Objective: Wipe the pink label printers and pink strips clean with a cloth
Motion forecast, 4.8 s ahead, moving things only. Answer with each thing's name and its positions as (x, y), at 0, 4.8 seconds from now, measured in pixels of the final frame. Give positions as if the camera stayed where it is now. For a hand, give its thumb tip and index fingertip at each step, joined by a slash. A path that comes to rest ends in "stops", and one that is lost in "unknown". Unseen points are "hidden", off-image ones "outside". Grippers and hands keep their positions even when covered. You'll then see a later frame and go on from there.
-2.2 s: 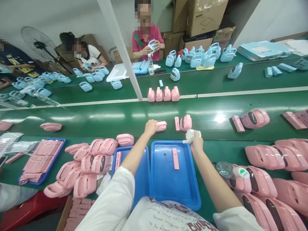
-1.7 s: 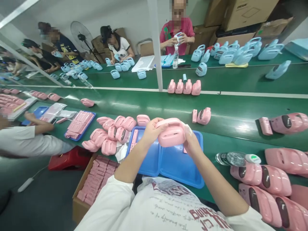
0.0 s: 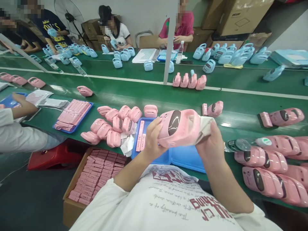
right hand: (213, 121)/(197, 118) (214, 133)/(215, 121)

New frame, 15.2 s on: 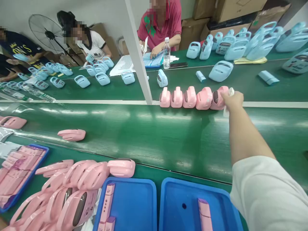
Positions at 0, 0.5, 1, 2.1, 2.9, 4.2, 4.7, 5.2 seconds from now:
white cloth: (229, 99) (240, 94) (242, 168) hidden hidden hidden outside hidden
pink strip: (108, 201) (108, 201) (108, 201) hidden hidden outside hidden hidden
right hand: (221, 93)/(228, 97) (240, 93)/(243, 96) (236, 155)/(245, 155) unknown

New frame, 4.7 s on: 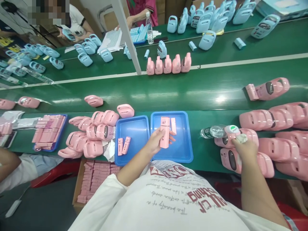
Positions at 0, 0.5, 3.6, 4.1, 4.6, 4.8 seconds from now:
white cloth: (241, 138) (283, 111) hidden (159, 135) (161, 146) (161, 147)
pink label printer: (247, 136) (257, 100) (169, 98) stops
pink label printer: (126, 111) (126, 111) (128, 114) (148, 122) (148, 126) (149, 126)
pink strip: (165, 132) (161, 127) (160, 101) stops
pink strip: (126, 145) (126, 145) (123, 112) (147, 127) (152, 141) (153, 141)
left hand: (167, 129)/(171, 130) (162, 121)/(167, 125) (126, 108)/(128, 110) (152, 124)/(150, 123) (151, 130)/(153, 127) (149, 129)/(153, 128)
right hand: (232, 140)/(239, 140) (259, 107)/(274, 114) unknown

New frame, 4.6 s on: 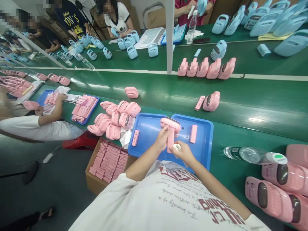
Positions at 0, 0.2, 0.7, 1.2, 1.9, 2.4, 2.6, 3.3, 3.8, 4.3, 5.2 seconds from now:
white cloth: (177, 148) (177, 148) (196, 157) (196, 155) (188, 150) (189, 154) (201, 143) (223, 135) (197, 121) (215, 128) (234, 126)
pink label printer: (170, 124) (171, 124) (156, 109) (148, 107) stops
pink strip: (170, 140) (171, 140) (192, 143) (194, 141) (184, 140) (180, 137) (180, 134) (187, 132) (185, 144) (199, 147) (210, 156)
left hand: (173, 129)/(174, 127) (171, 127)/(174, 128) (155, 103)/(156, 105) (148, 101)/(149, 102) (185, 137)/(185, 138) (182, 135)/(182, 137) (177, 130)/(184, 135) (190, 131)/(191, 135) (190, 127)/(194, 136) (202, 142)/(205, 153) (215, 147)/(216, 161)
right hand: (170, 147)/(172, 147) (170, 149)/(171, 149) (187, 150)/(187, 151) (190, 148)/(189, 149) (181, 147)/(183, 150) (185, 147)/(182, 144) (204, 135)/(199, 132) (239, 134)/(229, 125) (192, 143)/(184, 132) (219, 121)/(211, 127) (249, 112)/(241, 117)

